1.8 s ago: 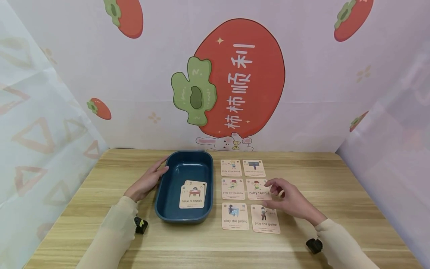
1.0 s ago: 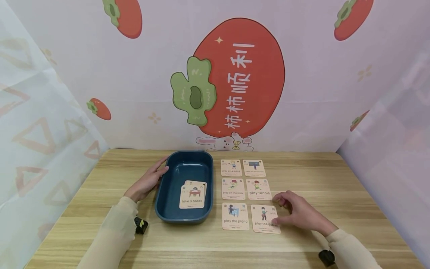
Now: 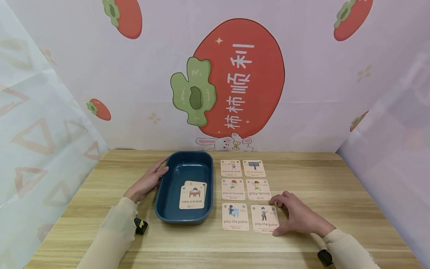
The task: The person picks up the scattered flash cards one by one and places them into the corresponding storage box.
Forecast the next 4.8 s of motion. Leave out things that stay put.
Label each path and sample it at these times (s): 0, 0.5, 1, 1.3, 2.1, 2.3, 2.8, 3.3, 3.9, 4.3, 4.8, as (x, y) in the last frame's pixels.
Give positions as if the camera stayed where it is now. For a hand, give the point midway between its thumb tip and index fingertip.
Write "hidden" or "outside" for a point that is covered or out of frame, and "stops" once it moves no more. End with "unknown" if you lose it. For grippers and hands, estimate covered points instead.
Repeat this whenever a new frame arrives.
play the guitar flash card: (265, 218) (266, 218) (267, 216) (269, 215) (271, 207) (272, 204) (273, 200) (270, 186) (262, 173) (256, 171) (242, 169)
right hand: (272, 222) (273, 222) (275, 218) (277, 215) (279, 206) (279, 205) (280, 199) (278, 188) (269, 177) (261, 175) (249, 172)

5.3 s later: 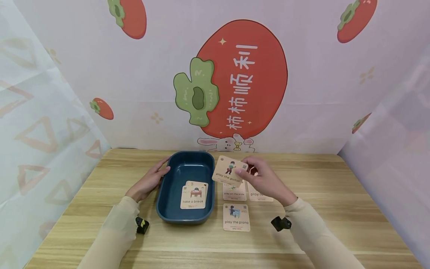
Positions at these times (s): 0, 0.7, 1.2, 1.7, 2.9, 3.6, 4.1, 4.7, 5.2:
play the guitar flash card: (230, 171) (210, 176) (201, 181) (199, 187) (193, 202) stops
right hand: (236, 174) (216, 177) (208, 180) (205, 186) (207, 190) (218, 187) (230, 189) (240, 199) (243, 215)

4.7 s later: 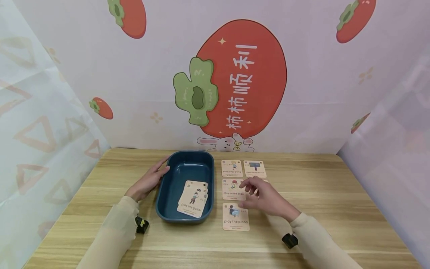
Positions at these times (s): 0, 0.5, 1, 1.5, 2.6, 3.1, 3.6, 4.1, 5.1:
play the piano flash card: (235, 217) (235, 217) (235, 217) (236, 217) (241, 207) (240, 202) (237, 190) (229, 180) (204, 178)
right hand: (240, 198) (243, 215) (243, 218) (243, 220) (249, 206) (250, 202) (247, 191) (238, 183) (213, 178)

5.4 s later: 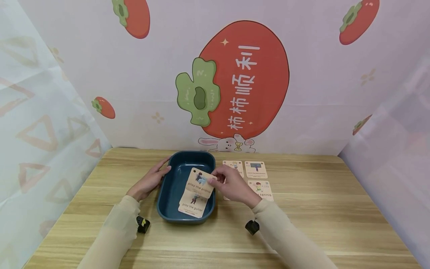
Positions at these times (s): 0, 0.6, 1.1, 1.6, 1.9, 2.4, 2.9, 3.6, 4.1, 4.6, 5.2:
play the piano flash card: (200, 183) (202, 193) (192, 206) stops
right hand: (209, 183) (206, 189) (207, 188) (212, 187) (215, 186) (221, 186) (229, 185) (242, 185) (252, 185) (258, 186) (263, 191)

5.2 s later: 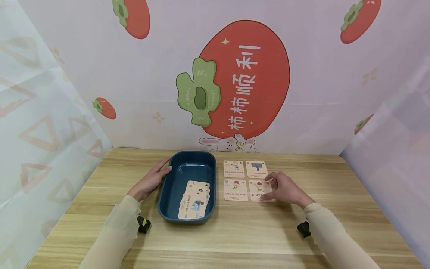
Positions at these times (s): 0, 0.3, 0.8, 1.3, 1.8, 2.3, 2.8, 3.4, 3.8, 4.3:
right hand: (264, 191) (266, 193) (266, 193) (267, 194) (270, 194) (274, 190) (276, 188) (276, 188) (273, 186) (271, 183)

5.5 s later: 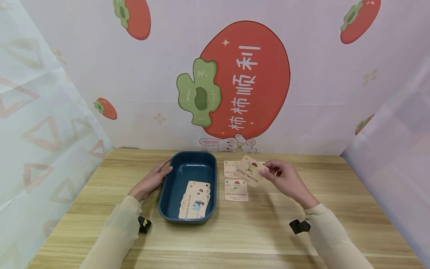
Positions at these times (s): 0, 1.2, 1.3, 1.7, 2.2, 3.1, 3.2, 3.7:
play tennis flash card: (250, 171) (224, 173) (222, 174) (213, 176) (204, 180) (202, 187) (203, 186) (198, 204)
right hand: (261, 173) (234, 175) (232, 175) (223, 177) (213, 179) (208, 185) stops

